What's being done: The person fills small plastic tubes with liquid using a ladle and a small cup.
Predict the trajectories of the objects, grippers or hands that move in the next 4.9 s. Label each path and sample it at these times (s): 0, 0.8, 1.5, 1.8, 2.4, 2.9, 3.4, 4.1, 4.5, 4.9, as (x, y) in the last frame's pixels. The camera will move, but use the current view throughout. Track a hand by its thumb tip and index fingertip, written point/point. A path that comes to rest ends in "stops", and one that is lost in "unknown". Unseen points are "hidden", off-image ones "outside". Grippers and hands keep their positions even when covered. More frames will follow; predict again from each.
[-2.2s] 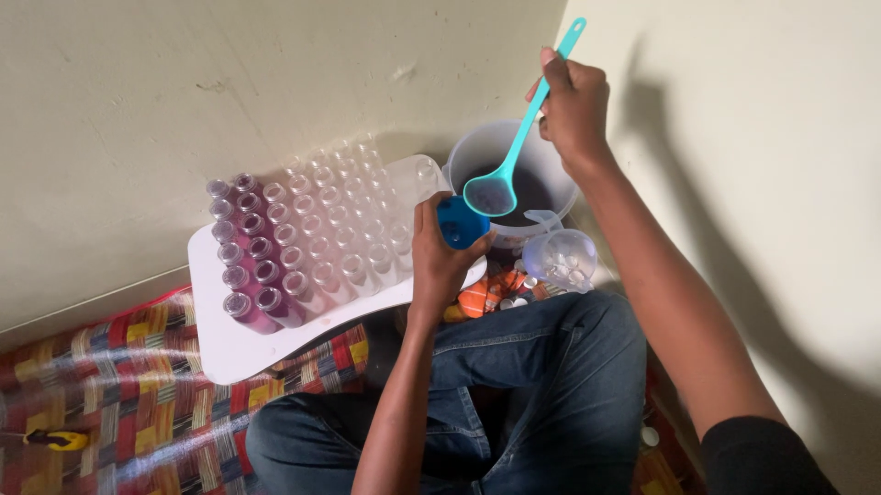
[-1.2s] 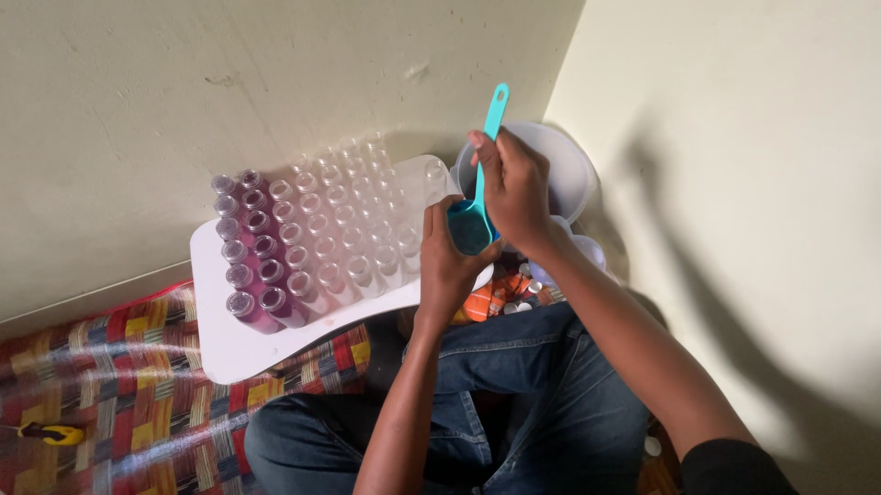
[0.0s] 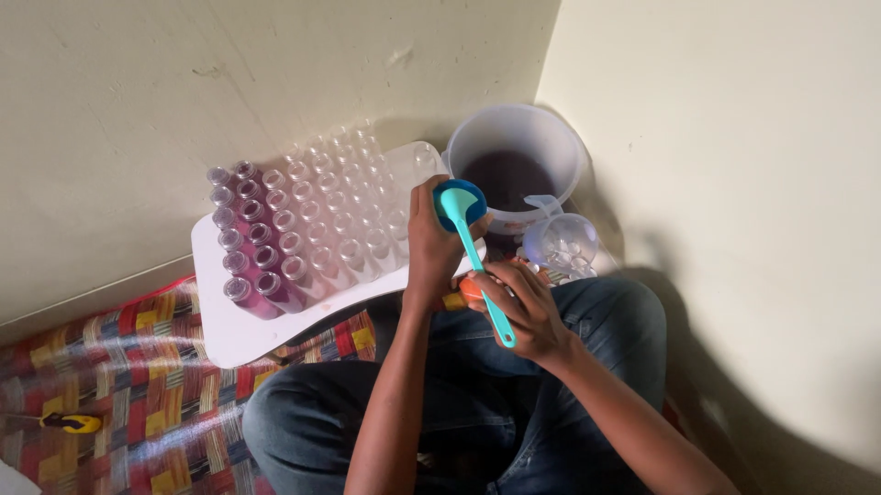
turquoise plastic ladle: (474, 258) (549, 180) (486, 186) (484, 187) (484, 184) (494, 167) (503, 160) (527, 136) (544, 125) (550, 115)
right hand: (469, 301)/(469, 273) (554, 182)/(548, 178) (485, 186)/(492, 189) (480, 196)/(487, 200) (476, 187)/(488, 196) (486, 146)/(488, 169) (515, 121)/(508, 142) (552, 92)/(536, 118) (573, 76)/(557, 104) (581, 63)/(567, 96)

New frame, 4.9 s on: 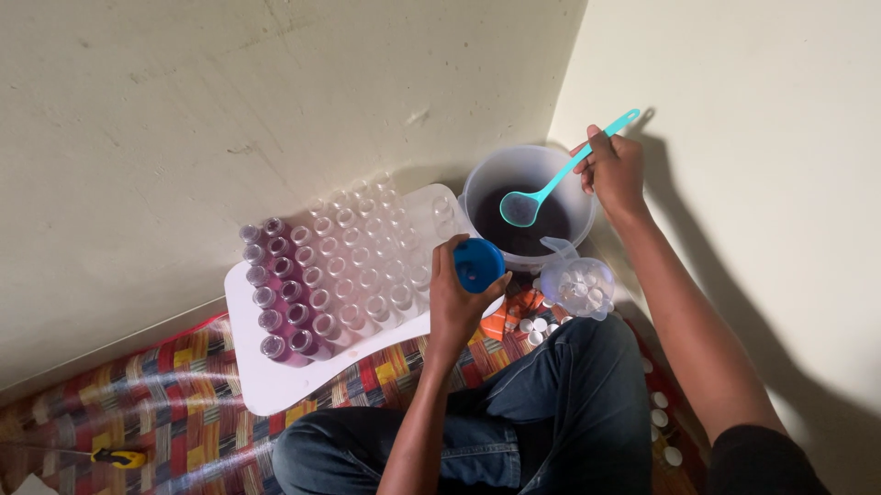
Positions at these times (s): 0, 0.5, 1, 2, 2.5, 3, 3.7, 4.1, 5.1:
turquoise plastic ladle: (562, 175) (567, 162) (535, 195) (505, 229) (489, 293) (501, 328) (505, 337) (546, 320) (563, 315)
right hand: (591, 127)/(578, 156) (601, 107)/(582, 138) (555, 137)/(544, 169) (513, 192)/(506, 215) (489, 326)/(481, 310) (515, 372)/(507, 350) (514, 374)/(514, 362) (561, 371)/(554, 351) (579, 367)/(574, 341)

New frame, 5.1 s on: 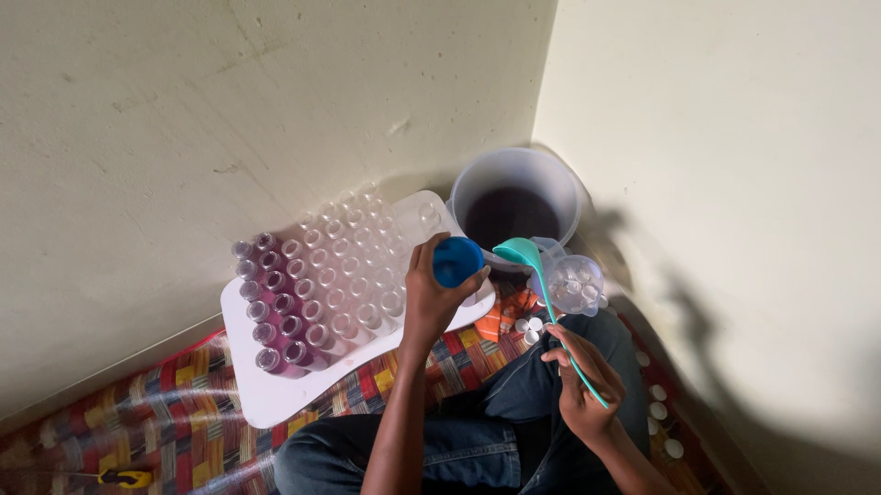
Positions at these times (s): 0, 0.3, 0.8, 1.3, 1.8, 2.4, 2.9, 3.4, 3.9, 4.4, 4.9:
turquoise plastic ladle: (549, 308) (552, 307) (528, 235) (488, 231) (486, 231) (490, 226) (502, 218) (505, 221) (526, 223) (556, 209) (560, 208)
right hand: (567, 358)/(561, 333) (569, 354)/(562, 329) (534, 238)/(527, 231) (482, 229)/(496, 240) (487, 229)/(495, 238) (479, 232)/(493, 239) (495, 202)/(496, 229) (501, 202)/(501, 230) (547, 203)/(533, 213) (585, 192)/(571, 200) (597, 191)/(578, 200)

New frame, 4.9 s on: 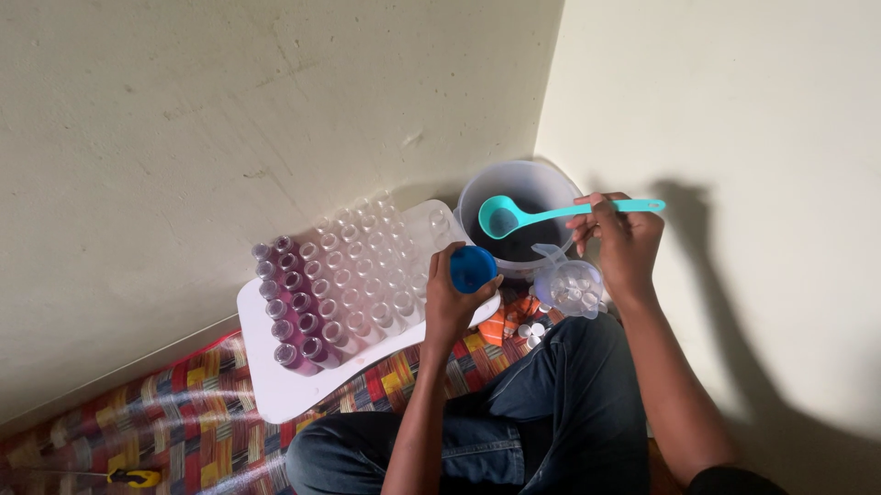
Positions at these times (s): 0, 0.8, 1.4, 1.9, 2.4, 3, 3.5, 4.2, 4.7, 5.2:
turquoise plastic ladle: (562, 212) (531, 248) (534, 245) (532, 245) (530, 247) (525, 251) (524, 252) (526, 254) (531, 253) (533, 252)
left hand: (503, 283)/(461, 242) (505, 283)/(464, 240) (503, 280)/(460, 230) (500, 276)/(453, 219) stops
right hand: (595, 196)/(578, 205) (552, 233)/(538, 241) (555, 234)/(541, 239) (555, 234)/(541, 238) (549, 237)/(536, 240) (543, 243)/(531, 247) (541, 246)/(530, 250) (541, 247)/(531, 251) (551, 248)/(537, 249) (554, 245)/(541, 247)

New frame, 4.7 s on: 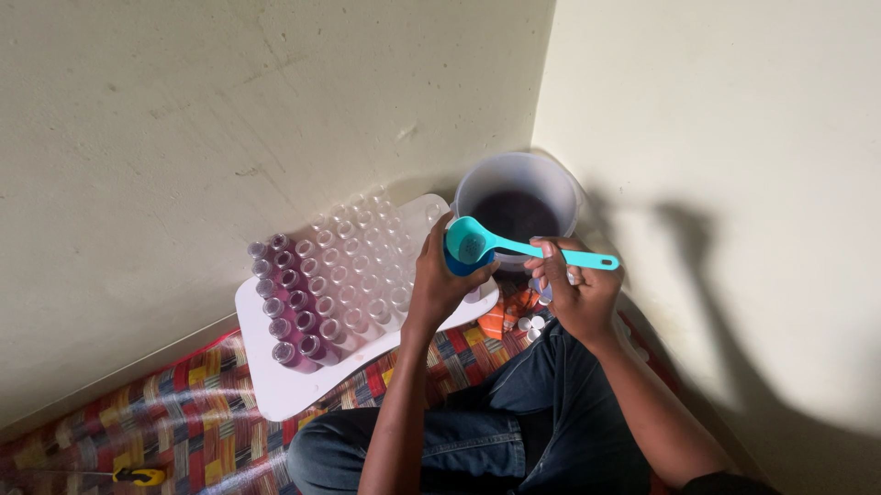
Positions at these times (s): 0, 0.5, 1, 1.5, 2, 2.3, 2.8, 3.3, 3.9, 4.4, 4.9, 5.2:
turquoise plastic ladle: (527, 249) (530, 248) (587, 233) (652, 278) (615, 282) (607, 281) (595, 279) (603, 278) stops
small blue funnel cup: (468, 253) (468, 253) (468, 250) (501, 232) (518, 219) (515, 225) (513, 232) (510, 234) (509, 236) (504, 242) stops
left hand: (499, 270)/(448, 211) (497, 270)/(447, 213) (498, 269)/(448, 212) (532, 244)/(488, 197) (541, 229)/(505, 203) (536, 229)/(500, 215) (538, 236)/(500, 220) (530, 238)/(501, 222) (529, 236)/(499, 221) (563, 255)/(561, 232) (465, 308)/(451, 286) (463, 307)/(446, 279)
right hand: (548, 243)/(534, 245) (552, 240)/(538, 242) (624, 225)/(605, 228) (684, 273)/(668, 276) (638, 280)/(629, 276) (623, 275)/(618, 275) (610, 274)/(604, 275) (613, 276)/(614, 270) (612, 282)/(618, 273) (609, 331)/(612, 317) (495, 293)/(486, 265) (471, 289)/(460, 262)

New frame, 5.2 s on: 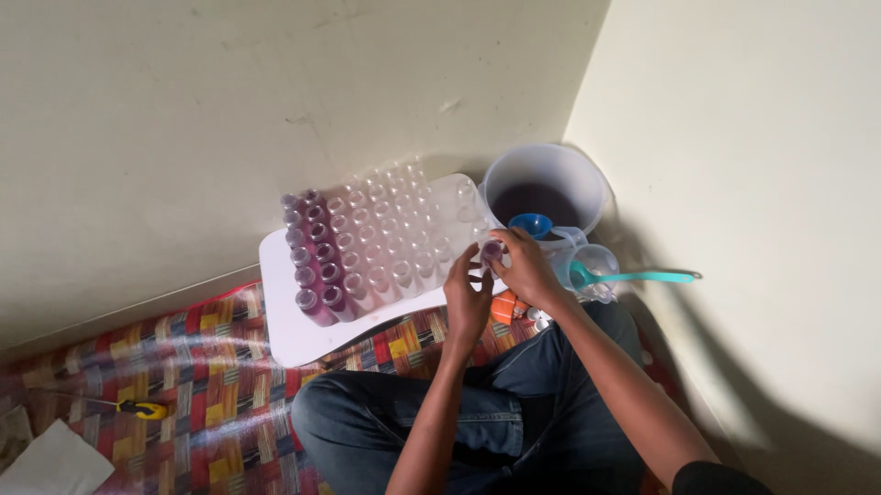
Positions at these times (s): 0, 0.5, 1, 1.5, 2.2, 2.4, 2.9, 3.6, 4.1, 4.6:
small clear plastic tube of purple liquid: (491, 254) (493, 252) (452, 210) (342, 171) (312, 164) (315, 167) (324, 178) (327, 185) (334, 190) (336, 191)
left hand: (487, 274)/(474, 245) (489, 273)/(474, 241) (446, 239)/(423, 206) (329, 196)/(302, 171) (317, 192)/(298, 172) (316, 191)/(300, 172) (319, 194)/(308, 182) (316, 196)/(308, 182) stops
right hand: (495, 261)/(489, 233) (495, 257)/(486, 237) (451, 218)/(445, 189) (345, 163)/(335, 143) (312, 162)/(305, 144) (315, 167)/(307, 150) (324, 183)/(316, 167) (331, 184)/(323, 174) (342, 188)/(335, 181) (345, 190)/(339, 186)

